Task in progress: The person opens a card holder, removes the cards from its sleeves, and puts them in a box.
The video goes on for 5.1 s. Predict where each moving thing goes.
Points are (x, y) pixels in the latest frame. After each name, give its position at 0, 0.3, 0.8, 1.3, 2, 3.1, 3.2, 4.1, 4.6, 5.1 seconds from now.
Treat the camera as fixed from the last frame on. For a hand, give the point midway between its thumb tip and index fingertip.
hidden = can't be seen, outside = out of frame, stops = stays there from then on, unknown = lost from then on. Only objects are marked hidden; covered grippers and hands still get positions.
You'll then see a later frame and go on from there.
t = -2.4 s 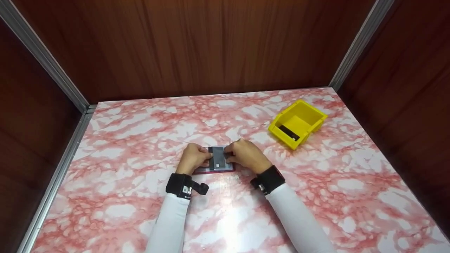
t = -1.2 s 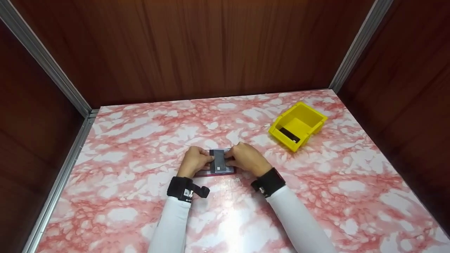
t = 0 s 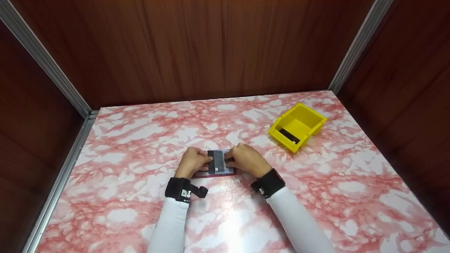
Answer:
black chip card: (215, 162) (215, 161) (214, 162) (212, 161) (209, 160) (209, 156) (210, 156) (218, 152) stops
left hand: (214, 156) (214, 156) (214, 156) (213, 156) (210, 156) (209, 150) (211, 150) (219, 148) stops
right hand: (228, 160) (229, 160) (229, 161) (229, 161) (228, 162) (229, 162) (229, 161) (227, 147) stops

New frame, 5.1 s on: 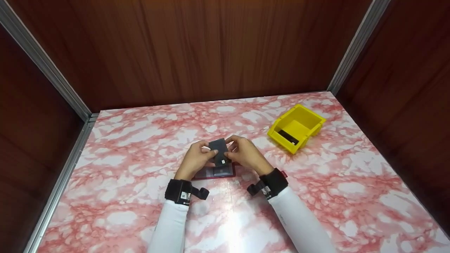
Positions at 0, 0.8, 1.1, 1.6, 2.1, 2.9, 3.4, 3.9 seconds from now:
black chip card: (219, 153) (270, 124) (290, 121) (288, 129) (284, 132) (288, 136) stops
left hand: (220, 149) (216, 155) (217, 156) (218, 156) (217, 156) (217, 156) (216, 155) (210, 155)
right hand: (228, 147) (279, 121) (300, 118) (298, 125) (294, 127) (297, 126) (273, 130) (232, 157)

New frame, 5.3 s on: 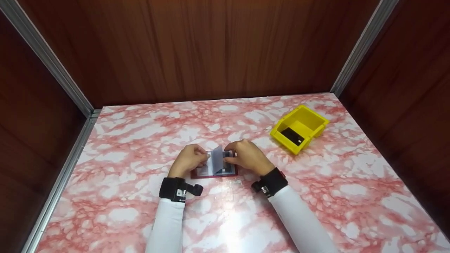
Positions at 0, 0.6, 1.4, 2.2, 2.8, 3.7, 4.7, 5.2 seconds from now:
left hand: (211, 153) (200, 150) (202, 150) (215, 156) stops
right hand: (227, 154) (213, 168) (218, 164) (232, 161) stops

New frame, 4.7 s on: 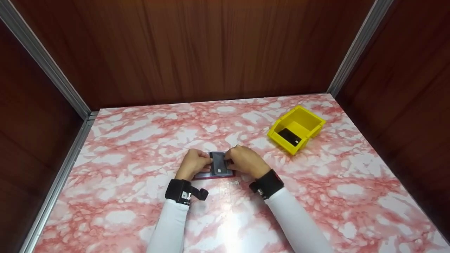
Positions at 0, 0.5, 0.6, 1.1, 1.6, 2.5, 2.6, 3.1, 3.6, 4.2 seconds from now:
black chip card: (217, 163) (218, 163) (218, 163) (217, 163) (216, 162) (215, 162) (215, 163) (212, 162) (207, 160) (205, 156)
left hand: (215, 158) (216, 158) (216, 158) (215, 157) (214, 157) (214, 157) (214, 157) (212, 156) (207, 155) (205, 151)

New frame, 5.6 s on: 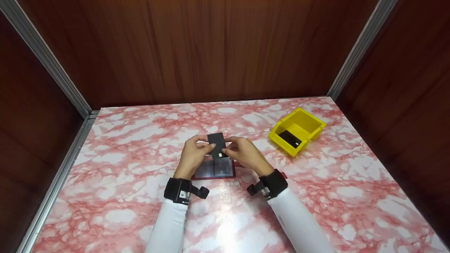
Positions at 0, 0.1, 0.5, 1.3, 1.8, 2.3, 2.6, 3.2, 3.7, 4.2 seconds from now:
black chip card: (217, 145) (217, 145) (218, 146) (222, 142) (259, 121) (301, 121) (299, 126) (290, 136) stops
right hand: (226, 144) (226, 144) (227, 145) (231, 141) (268, 122) (310, 118) (309, 123) (300, 128) stops

